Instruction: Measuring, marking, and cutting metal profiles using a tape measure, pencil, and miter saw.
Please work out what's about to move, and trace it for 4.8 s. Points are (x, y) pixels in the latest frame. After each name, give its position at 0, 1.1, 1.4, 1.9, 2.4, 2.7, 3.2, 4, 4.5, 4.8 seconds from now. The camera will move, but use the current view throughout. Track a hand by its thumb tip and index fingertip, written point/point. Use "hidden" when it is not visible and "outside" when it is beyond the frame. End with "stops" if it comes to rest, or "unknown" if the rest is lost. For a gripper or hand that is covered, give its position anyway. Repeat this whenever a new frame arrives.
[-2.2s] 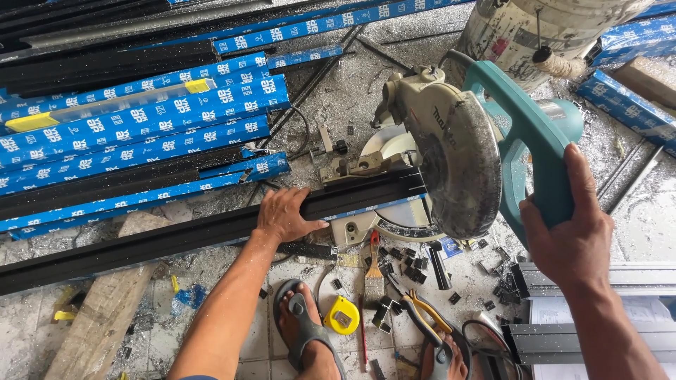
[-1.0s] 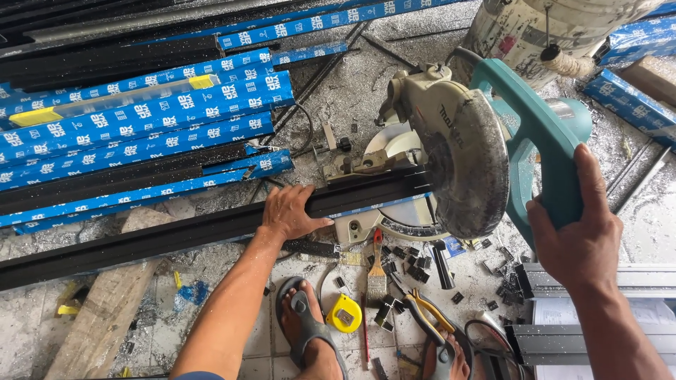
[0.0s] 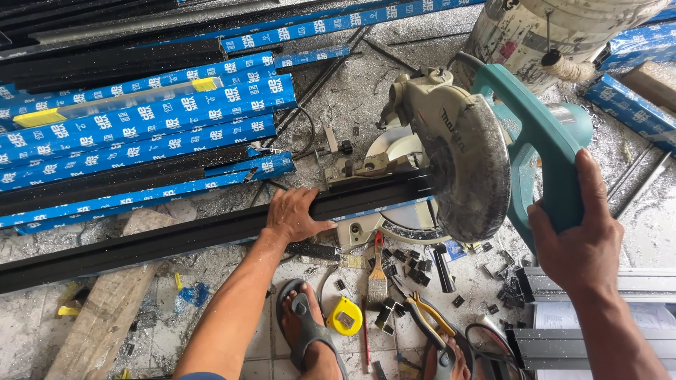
left hand: (335, 225)/(316, 188) (339, 224)/(320, 188) (340, 223)/(321, 188) (342, 223)/(322, 188) (344, 222)/(324, 187) (345, 222)/(325, 188) (346, 223)/(325, 188) (348, 222)/(326, 187) (340, 224)/(321, 187) (332, 226)/(312, 189)

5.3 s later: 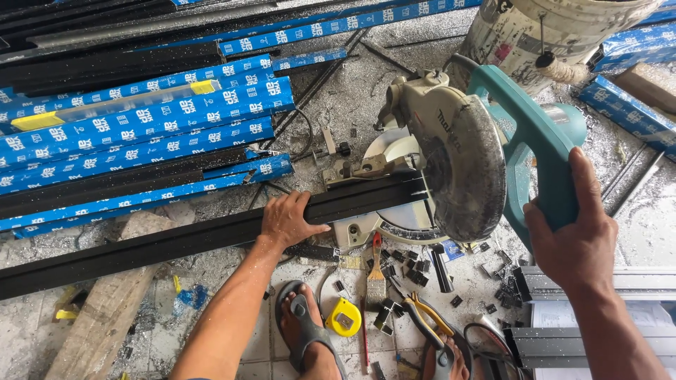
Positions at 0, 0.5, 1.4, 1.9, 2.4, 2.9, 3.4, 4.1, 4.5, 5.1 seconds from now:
long black aluminium profile: (212, 234) (215, 232) (213, 233) (214, 233) (215, 232) (216, 231) (217, 232) (222, 231) (225, 230) (228, 229)
left hand: (328, 228)/(307, 194) (331, 227)/(310, 193) (329, 228)/(308, 192) (330, 228)/(308, 192) (332, 228)/(311, 192) (332, 228)/(312, 191) (334, 228)/(314, 191) (340, 228)/(316, 182) (344, 227)/(319, 176) (350, 226)/(322, 171)

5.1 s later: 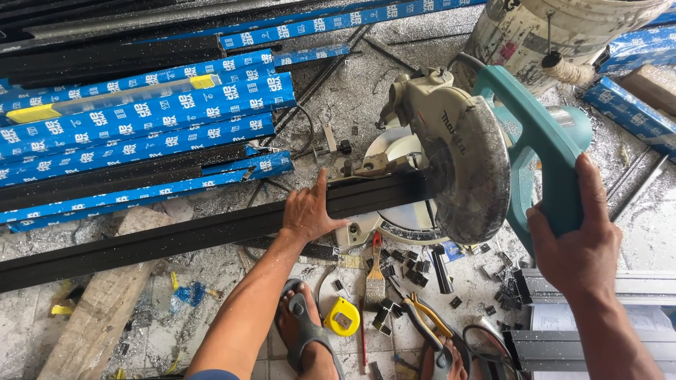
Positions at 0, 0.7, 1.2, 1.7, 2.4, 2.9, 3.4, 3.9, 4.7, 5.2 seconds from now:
long black aluminium profile: (227, 227) (214, 233) (191, 250) (191, 242) (197, 240) (201, 236) (205, 235) (208, 239) (200, 240) (198, 243)
Makita miter saw with teal handle: (478, 154) (482, 146) (464, 134) (449, 124) (460, 118) stops
left hand: (350, 225)/(323, 169) (329, 234)/(307, 184) (272, 258)/(254, 221) (322, 246)/(314, 206) (344, 244)/(336, 200) (371, 232)/(357, 180) (370, 236)/(360, 182) (368, 235)/(360, 184) (369, 235)/(361, 184) (280, 251)/(270, 210)
right hand: (536, 213)/(586, 160) (543, 193)/(599, 123) unknown

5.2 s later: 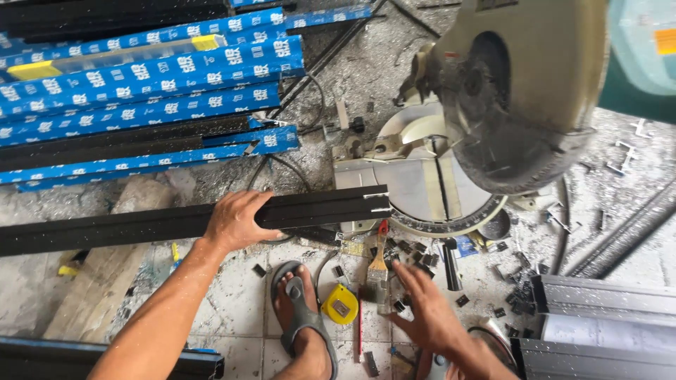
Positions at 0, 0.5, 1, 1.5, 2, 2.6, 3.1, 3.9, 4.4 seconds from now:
long black aluminium profile: (194, 222) (241, 209) (232, 210) (231, 209) (231, 210) (228, 212) stops
Makita miter saw with teal handle: (505, 100) (505, 100) (526, 110) (520, 138) (515, 139) (514, 142) stops
left hand: (280, 235)/(272, 191) (357, 213)/(330, 161) (359, 213)/(332, 170) stops
right hand: (391, 312)/(401, 256) (651, 16)/outside (649, 105)/outside (605, 198)/outside (595, 206)/outside (590, 209)/outside (592, 210)/outside (588, 213)/outside (590, 212)/outside

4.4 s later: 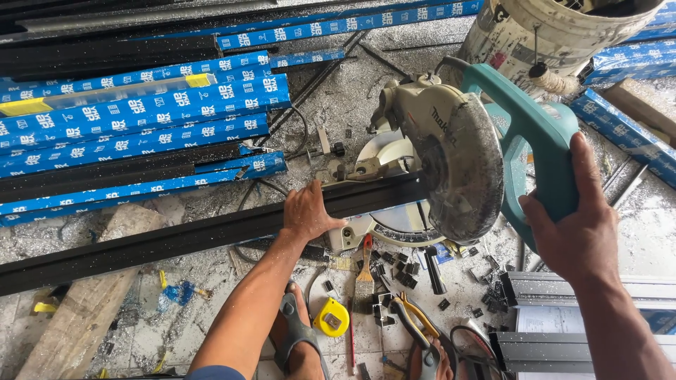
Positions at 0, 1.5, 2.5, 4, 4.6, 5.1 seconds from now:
right hand: (531, 201)/(582, 137) (529, 204)/(580, 142) (526, 208)/(579, 150) (525, 211)/(578, 155) (524, 212)/(578, 156) (532, 195)/(584, 129)

